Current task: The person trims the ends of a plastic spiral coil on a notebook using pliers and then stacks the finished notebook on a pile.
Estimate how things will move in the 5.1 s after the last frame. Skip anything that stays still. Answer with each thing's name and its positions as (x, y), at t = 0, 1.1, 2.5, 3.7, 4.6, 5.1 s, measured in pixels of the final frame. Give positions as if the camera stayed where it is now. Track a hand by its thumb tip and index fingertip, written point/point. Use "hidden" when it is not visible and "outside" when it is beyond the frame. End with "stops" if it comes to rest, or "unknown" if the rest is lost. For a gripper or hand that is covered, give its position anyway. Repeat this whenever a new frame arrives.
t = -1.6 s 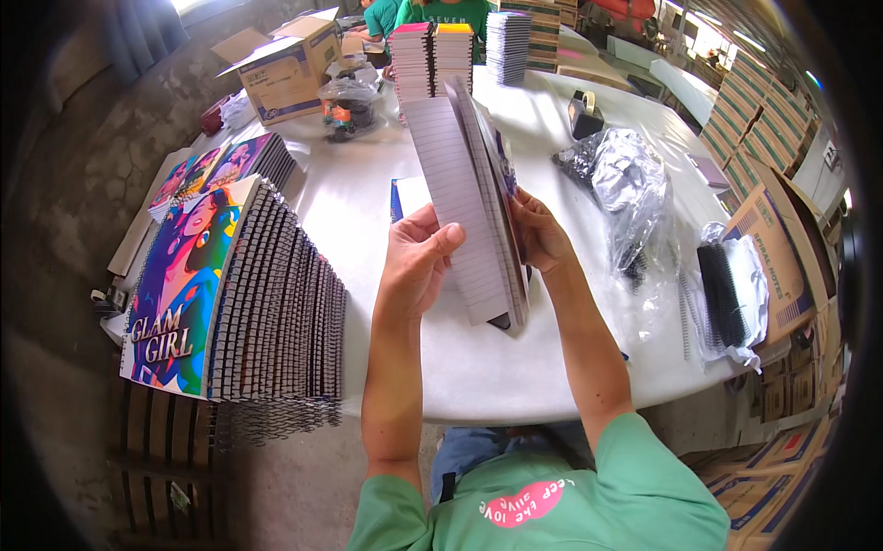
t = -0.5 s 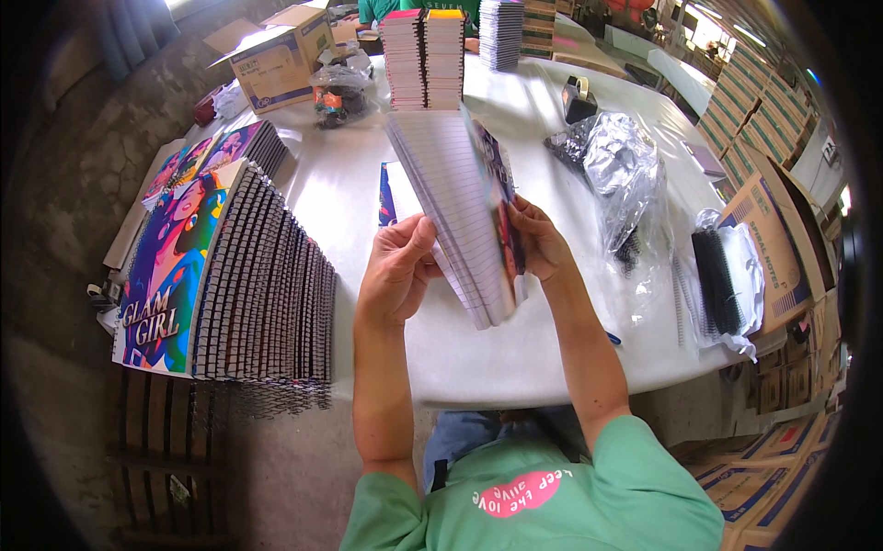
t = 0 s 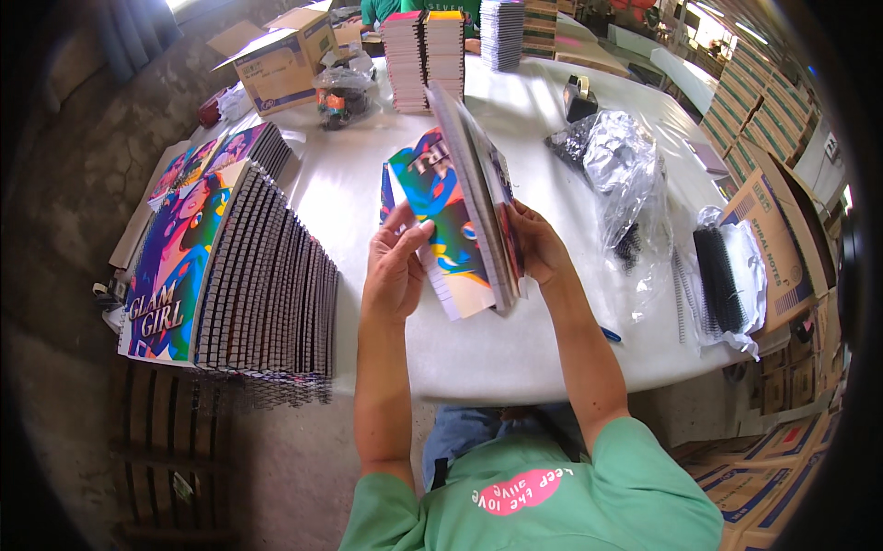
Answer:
Glam Girl notebook: (469, 207) (468, 327) (500, 334) (500, 338) (501, 348) (490, 357)
black spiral coil: hidden hidden (672, 271) (592, 330) (610, 357) (615, 383)
left hand: (423, 220)/(423, 197) (438, 333)/(403, 286) (550, 338)/(560, 308) (566, 346)/(579, 319) (540, 354)/(542, 325) (532, 374)/(528, 353)
right hand: (508, 210)/(493, 201) (515, 322)/(506, 298) (672, 252)/(673, 238) (596, 327)/(584, 324) (594, 350)/(595, 320) (521, 281)/(492, 270)

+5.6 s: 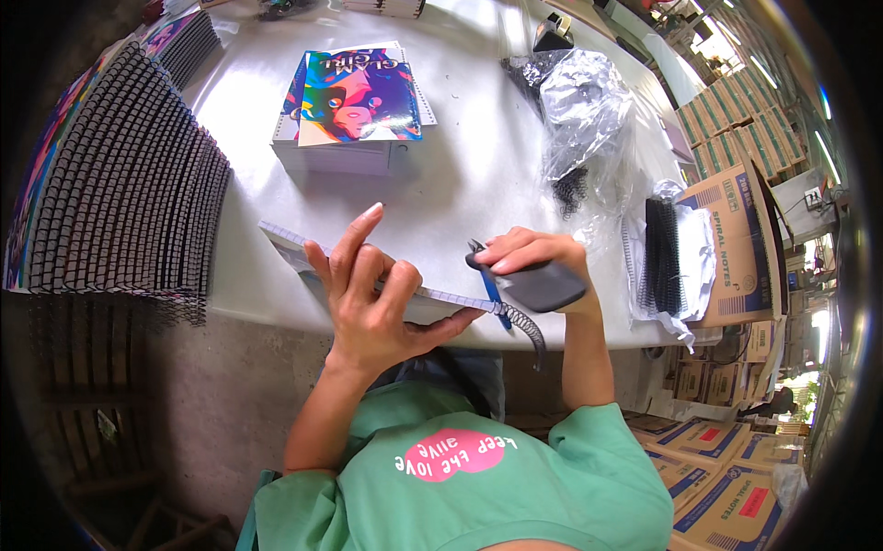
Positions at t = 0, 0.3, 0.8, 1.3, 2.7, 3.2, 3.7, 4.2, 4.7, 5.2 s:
Glam Girl notebook: (379, 275) (375, 276) (372, 273) (389, 278) (377, 204) (368, 184) (354, 174) (353, 198) hidden (42, 180)
black rubber pad: (535, 281) (567, 332) (450, 248) (478, 293) (448, 191) stops
blue-handled pliers: (491, 278) (491, 278) (491, 278) (491, 278) (491, 278) (372, 294) (376, 304) (492, 290) stops
black spiral coil: (526, 325) (517, 324) (501, 298) (439, 277) (382, 200) (370, 177) (358, 168) (335, 128) (172, 128) (56, 158)
left hand: (467, 296)/(409, 288) (460, 301)/(405, 292) (446, 284)/(380, 231) (411, 295)/(330, 255) (327, 258)/(293, 230) (330, 248)/(299, 223) (311, 244)/(279, 222) (60, 425)/(27, 352) unknown
right hand: (512, 297)/(501, 274) (542, 325)/(531, 317) (467, 263)/(446, 250) (454, 266)/(417, 274) (492, 295)/(511, 260) (375, 326)/(357, 273) (375, 323)/(371, 273) (515, 152)/(528, 80) unknown

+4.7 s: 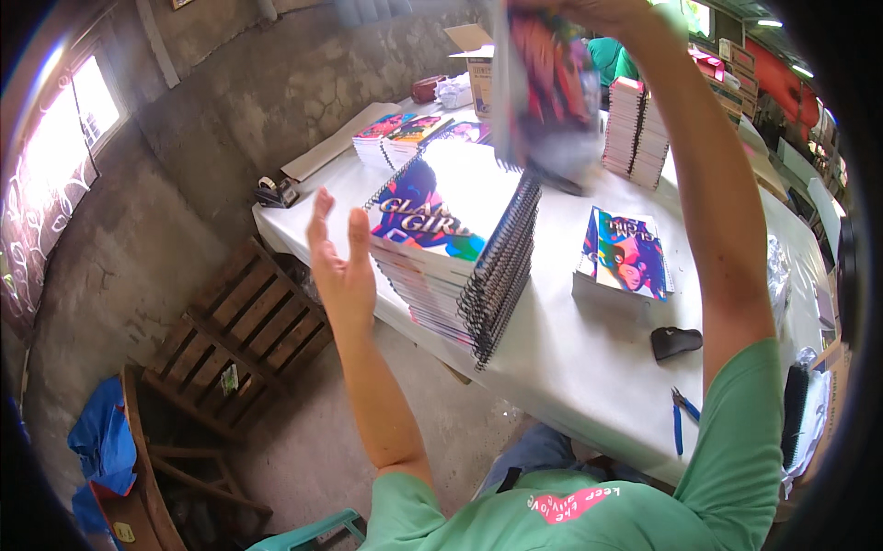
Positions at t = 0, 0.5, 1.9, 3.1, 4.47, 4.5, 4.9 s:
Glam Girl notebook: (549, 96) (455, 191) stops
Glam Girl notebook: (629, 252) (629, 252) (639, 256) (657, 256) (668, 270) (669, 268) (611, 350)
black spiral coil: (598, 248) (516, 206) (516, 206) (516, 206) (516, 206) (516, 206) hidden
left hand: (354, 210)/(324, 189) (335, 245)/(342, 204) (628, 276)/(593, 258) (637, 245)/(642, 233) (605, 260)/(589, 235) (605, 261)/(586, 235) (592, 348)/(584, 307)
right hand: (534, 41)/(491, 24) (507, 91)/(486, 75) (657, 261)/(667, 257) (684, 261)/(667, 242) (685, 267)/(694, 262) (686, 266)/(696, 260) (646, 374)/(649, 350)

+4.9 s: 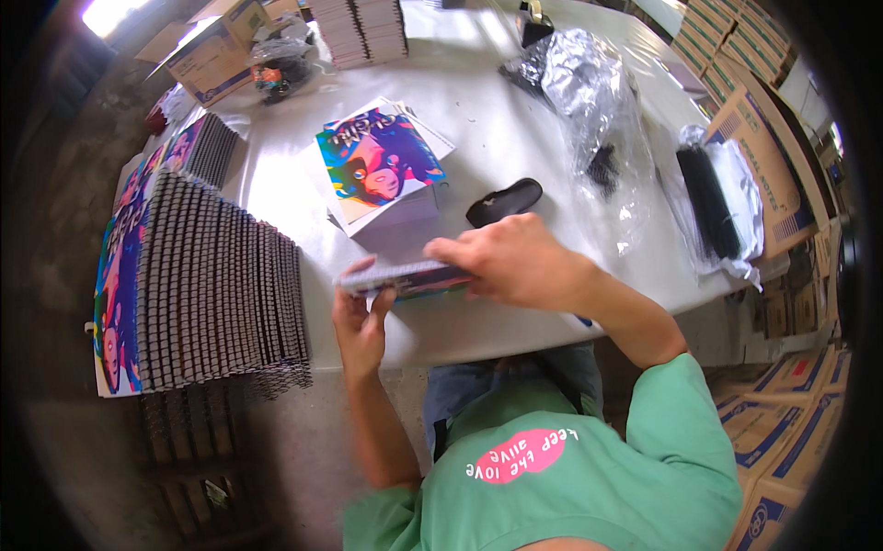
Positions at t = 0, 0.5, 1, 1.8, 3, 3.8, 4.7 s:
Glam Girl notebook: (414, 280) (441, 295) (461, 286) (454, 285) (461, 298) stops
black rubber pad: (504, 202) (504, 202) (504, 202) (504, 202) (504, 202) (612, 297) (628, 283)
black spiral coil: hidden hidden hidden (575, 262) (599, 284) (582, 305) (595, 305)
left hand: (392, 291)/(355, 255) (419, 312)/(358, 290) (503, 286)/(506, 268) (520, 288)/(519, 260) (531, 293)/(501, 268) (537, 300)/(493, 306) (535, 299)/(493, 301)
right hand: (473, 281)/(456, 256) (488, 300)/(494, 261) (662, 161)/(660, 144) (568, 271)/(558, 257) (581, 291)/(579, 260) (595, 294)/(577, 295) (601, 299)/(588, 289)

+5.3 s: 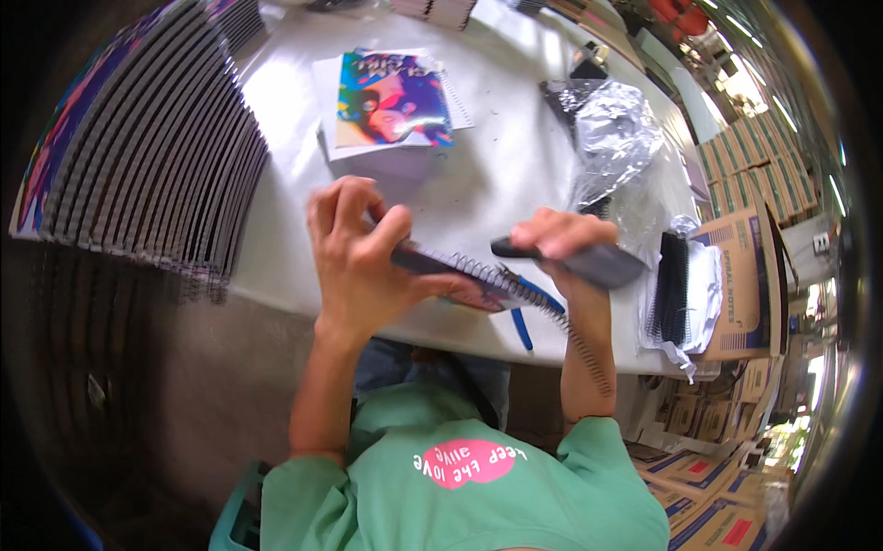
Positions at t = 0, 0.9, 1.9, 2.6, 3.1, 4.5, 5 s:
Glam Girl notebook: (428, 266) (453, 269) (426, 192) (420, 185) (432, 210) (73, 111) (73, 111)
Glam Girl notebook: (392, 101) (392, 101) (392, 101) (392, 101) (392, 101) (392, 101) (417, 96)
black rubber pad: (579, 259) (448, 238) (469, 183) stops
blue-handled pliers: (526, 306) (526, 306) (518, 301) (447, 320) (514, 279) (525, 288) (525, 288)
black spiral coil: (549, 307) (487, 268) (429, 187) (437, 182) (428, 165) hidden hidden
left hand: (457, 281)/(400, 235) (444, 269)/(347, 197) (393, 238)/(364, 213) (405, 246)/(377, 250) (285, 223)/(271, 198) (211, 396)/(131, 299) (391, 115)/(346, 97)
right hand: (551, 269)/(544, 254) (443, 238)/(413, 221) (509, 314)/(528, 283) (435, 349)/(434, 298) (503, 297)/(517, 262) (458, 62)/(485, 56) (454, 109)/(453, 115)

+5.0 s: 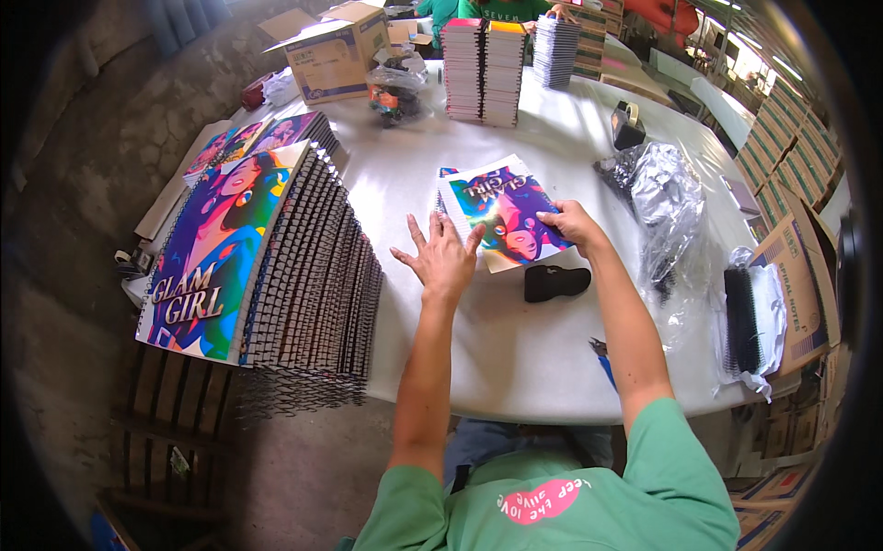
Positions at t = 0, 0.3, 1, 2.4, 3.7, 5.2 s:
Glam Girl notebook: (508, 214) (521, 212) (578, 362) (578, 362) (580, 364) (534, 366)
black rubber pad: (556, 282) (556, 282) (556, 282) (556, 282) (556, 282) (645, 362)
black spiral coil: hidden hidden hidden (760, 256) (649, 381) (617, 374)
left hand: (488, 231)/(443, 215) (504, 249)/(466, 211) (501, 371)/(472, 334) (571, 377)/(578, 360) (598, 374)/(579, 364) (552, 375)/(493, 348)
right hand: (535, 213)/(534, 218) (542, 217)/(540, 217) (579, 364)/(598, 326) (760, 261)/(759, 245) (643, 380)/(631, 369) (623, 363)/(628, 358)

